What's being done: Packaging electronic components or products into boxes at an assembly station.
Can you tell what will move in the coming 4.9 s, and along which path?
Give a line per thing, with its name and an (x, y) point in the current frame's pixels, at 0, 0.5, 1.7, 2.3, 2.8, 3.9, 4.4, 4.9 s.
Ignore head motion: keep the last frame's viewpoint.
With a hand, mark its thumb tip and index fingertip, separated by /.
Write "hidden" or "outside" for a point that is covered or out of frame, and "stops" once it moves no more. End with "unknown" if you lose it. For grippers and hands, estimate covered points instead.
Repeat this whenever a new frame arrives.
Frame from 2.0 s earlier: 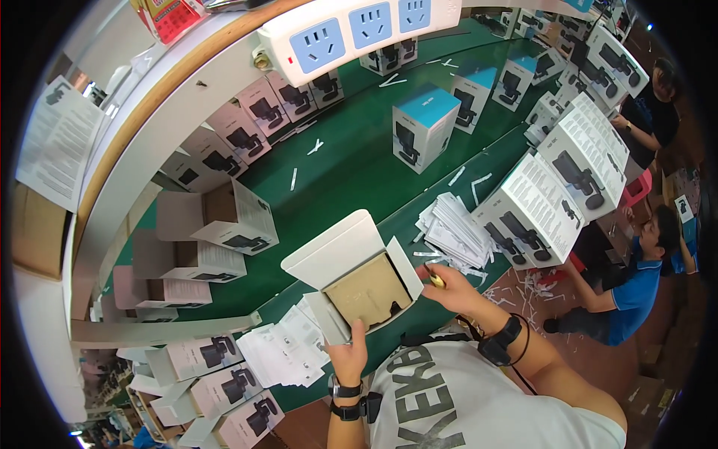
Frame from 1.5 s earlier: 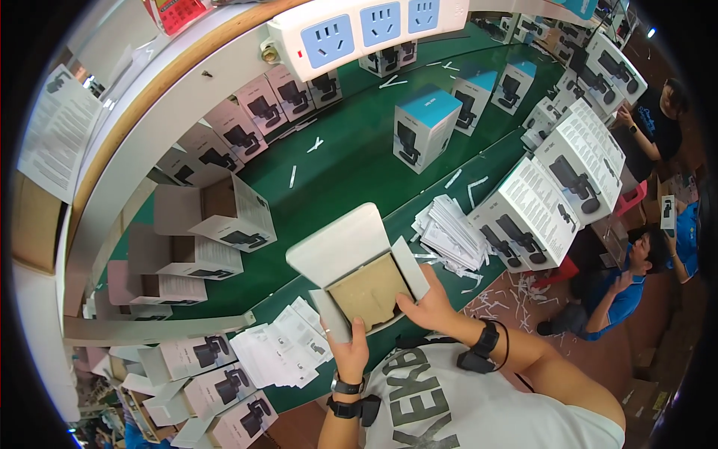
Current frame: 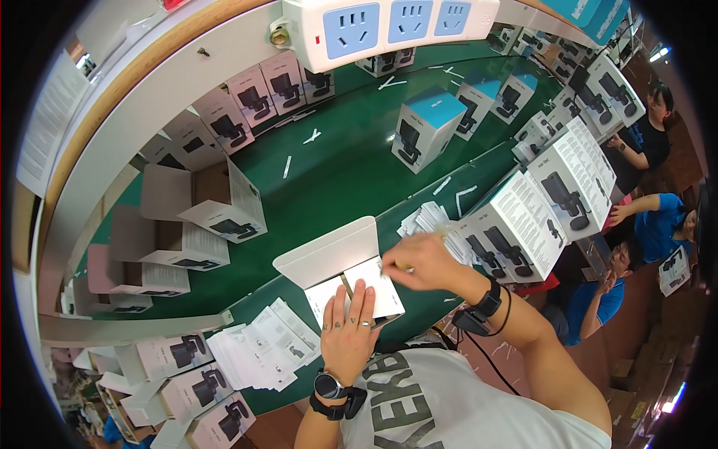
white product box with blue lid: (353, 292) (356, 292) (357, 291) (354, 287) (356, 284) (352, 309) (357, 299) (358, 290)
yellow utility knife: (395, 266) (403, 268) (333, 291) (326, 300) hidden (325, 320) (426, 314) (420, 316)
right hand: (387, 264)/(390, 258) (389, 278)/(394, 269) (335, 295)/(334, 289) (331, 309)/(328, 297) (435, 265)/(426, 249) (320, 330)/(310, 319) (403, 328)/(398, 298) (407, 309)/(404, 298)

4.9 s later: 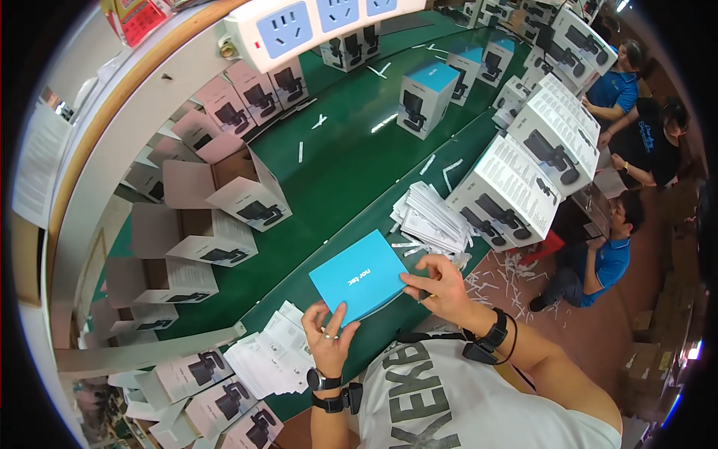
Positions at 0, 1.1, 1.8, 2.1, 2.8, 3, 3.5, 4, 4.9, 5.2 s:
white product box with blue lid: (359, 277) (364, 272) (394, 115) (403, 114) stops
white product box with blue lid: (249, 190) (249, 190) (249, 190) (249, 190) (369, 259) (387, 268) (361, 285) stops
yellow utility knife: (424, 294) (411, 292) (447, 279) (452, 281) (448, 288) (447, 290) (444, 295) (440, 298) (423, 297) (426, 298)
white instruction leaflet: hidden hidden hidden hidden (272, 362) (286, 341) (274, 368) (292, 365) hidden hidden
left hand: (356, 327)/(343, 309) (369, 312)/(352, 267) (382, 129)/(370, 113) (358, 127)/(346, 115) (345, 319)/(347, 304) (290, 336)/(273, 338) (267, 388)/(280, 390) (298, 422)/(255, 398) (210, 374)/(165, 372) (181, 380)/(150, 396)
right hand: (410, 290)/(404, 277) (398, 297)/(395, 288) (432, 267)/(424, 264) (444, 267)/(434, 266) (402, 243)/(400, 216) (418, 266)/(420, 246) (426, 308)/(422, 295) (422, 305)/(419, 298) (408, 304)/(405, 297) (408, 308)/(405, 303)

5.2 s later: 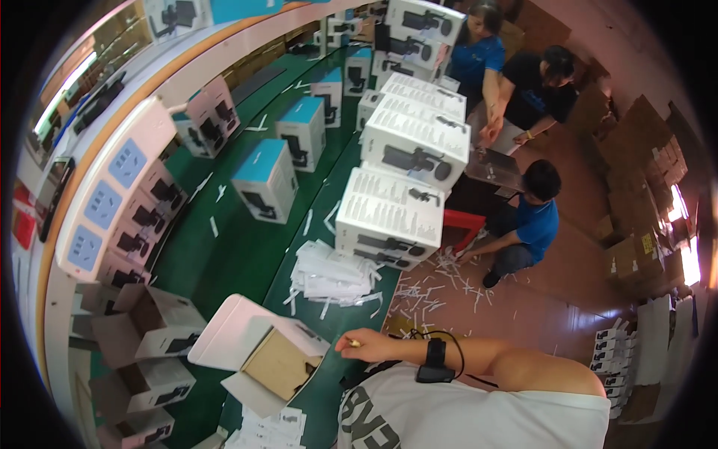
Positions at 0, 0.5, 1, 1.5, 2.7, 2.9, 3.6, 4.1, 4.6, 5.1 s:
white product box with blue lid: (277, 361) (277, 361) (275, 361) (276, 366) (279, 384) (273, 387) (271, 385) (278, 384) (274, 385) (287, 353)
yellow utility knife: (353, 342) (349, 330) (317, 331) (296, 315) (343, 347) (329, 358) hidden hidden hidden (336, 348)
left hand: outside outside (323, 374)/(278, 358) (326, 374)/(284, 355) (332, 401)/(305, 380) (316, 402)/(298, 390) (298, 416)/(281, 412) (323, 390)/(294, 371) (302, 408)/(265, 384) (299, 373)/(263, 340)
right hand: (341, 358)/(338, 354) (335, 344)/(331, 340) (305, 339)/(304, 329) (288, 322)/(288, 316) (348, 373)/(328, 361) (337, 391)/(311, 376) (327, 386)/(305, 376) (333, 382)/(313, 376) (326, 386)/(310, 382) (330, 359)/(316, 345)

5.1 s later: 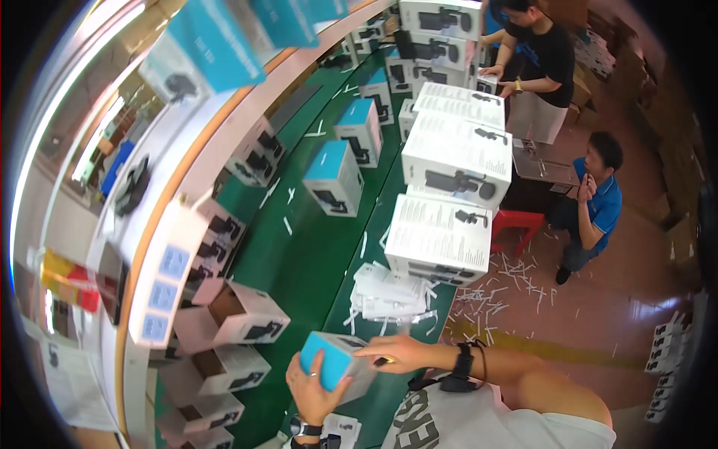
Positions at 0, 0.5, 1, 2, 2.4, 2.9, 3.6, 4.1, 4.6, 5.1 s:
white product box with blue lid: (337, 365) (318, 205) (305, 224) stops
white product box with blue lid: (247, 315) (247, 315) (262, 313) (360, 369) (359, 372) (349, 381) (350, 380) (351, 381) (350, 381) (348, 387)
yellow utility knife: (383, 360) (447, 334) (424, 331) hidden hidden hidden hidden (353, 354) (428, 354) (374, 365)
white instruction leaflet: hidden hidden hidden (330, 432) outside (309, 420) hidden hidden hidden hidden
left hand: (348, 379)/(319, 351) (314, 222)/(297, 206) (252, 319)/(241, 311) (335, 434)/(341, 439) outside (330, 425)/(298, 431) (377, 393)/(337, 380) (378, 393)/(339, 379) (380, 395)/(343, 382) (382, 415)/(350, 395)
right hand: (376, 369)/(364, 357) (437, 341)/(432, 337) (416, 342)/(411, 339) (367, 365)/(355, 351) (366, 366)/(354, 350) (365, 371)/(350, 355) (358, 368)/(354, 356) (348, 361)/(347, 356) (433, 372)/(426, 368) (365, 382)/(349, 374)

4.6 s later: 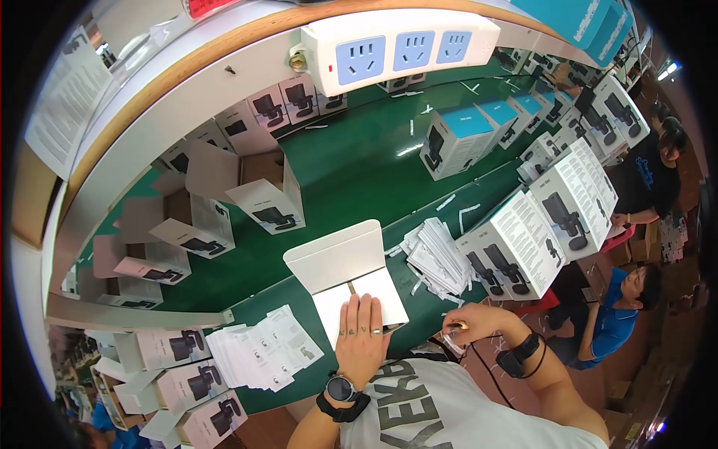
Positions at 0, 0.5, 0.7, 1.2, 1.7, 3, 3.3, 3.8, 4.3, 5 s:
white product box with blue lid: (359, 303) (362, 308) (361, 308) (355, 304) (357, 303) (370, 284) (417, 155) (427, 139) stops
white product box with blue lid: (267, 194) (267, 194) (267, 194) (267, 194) (267, 194) (267, 194) (267, 194) (310, 198) (354, 279) (366, 312)
yellow utility knife: (458, 326) (435, 300) (432, 308) (415, 331) hidden (408, 314) (456, 307) (453, 302) hidden hidden
left hand: (388, 335)/(375, 299) (385, 355)/(371, 316) (363, 353)/(342, 323) (341, 348)/(328, 330) (347, 347)/(336, 325) (386, 316)/(369, 263) (436, 169)/(412, 136) (307, 152)/(293, 143) (368, 329)/(372, 320) (268, 350)/(268, 352)
right hand: (450, 344)/(446, 337) (413, 311)/(400, 294) (410, 326)/(401, 303) (400, 327)/(392, 312) (405, 326)/(396, 312) (397, 319)/(391, 311) (441, 307)/(435, 302) (439, 301)/(434, 301) (384, 292)/(389, 259) (400, 316)/(398, 296)

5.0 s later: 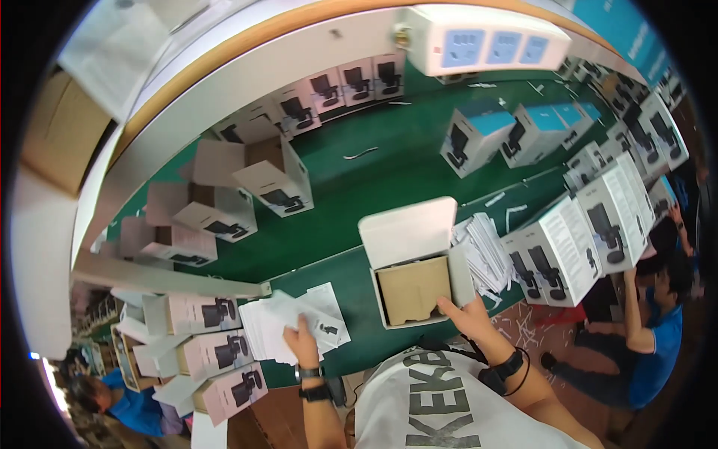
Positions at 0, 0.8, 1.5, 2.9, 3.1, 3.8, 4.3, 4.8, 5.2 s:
yellow utility knife: hidden hidden hidden (467, 263) (456, 263) (463, 257) (453, 264) (465, 270) (507, 297)
left hand: (303, 318)/(303, 321) (388, 313)/(367, 297) (437, 315)/(430, 280) unknown
right hand: (443, 302)/(444, 283) (441, 301)/(451, 272) (456, 278)/(462, 266) (453, 268)/(457, 257) (448, 269)/(451, 257) (453, 258)/(460, 254) (437, 271)/(452, 265) (452, 274)/(459, 276) (495, 294)/(496, 277)

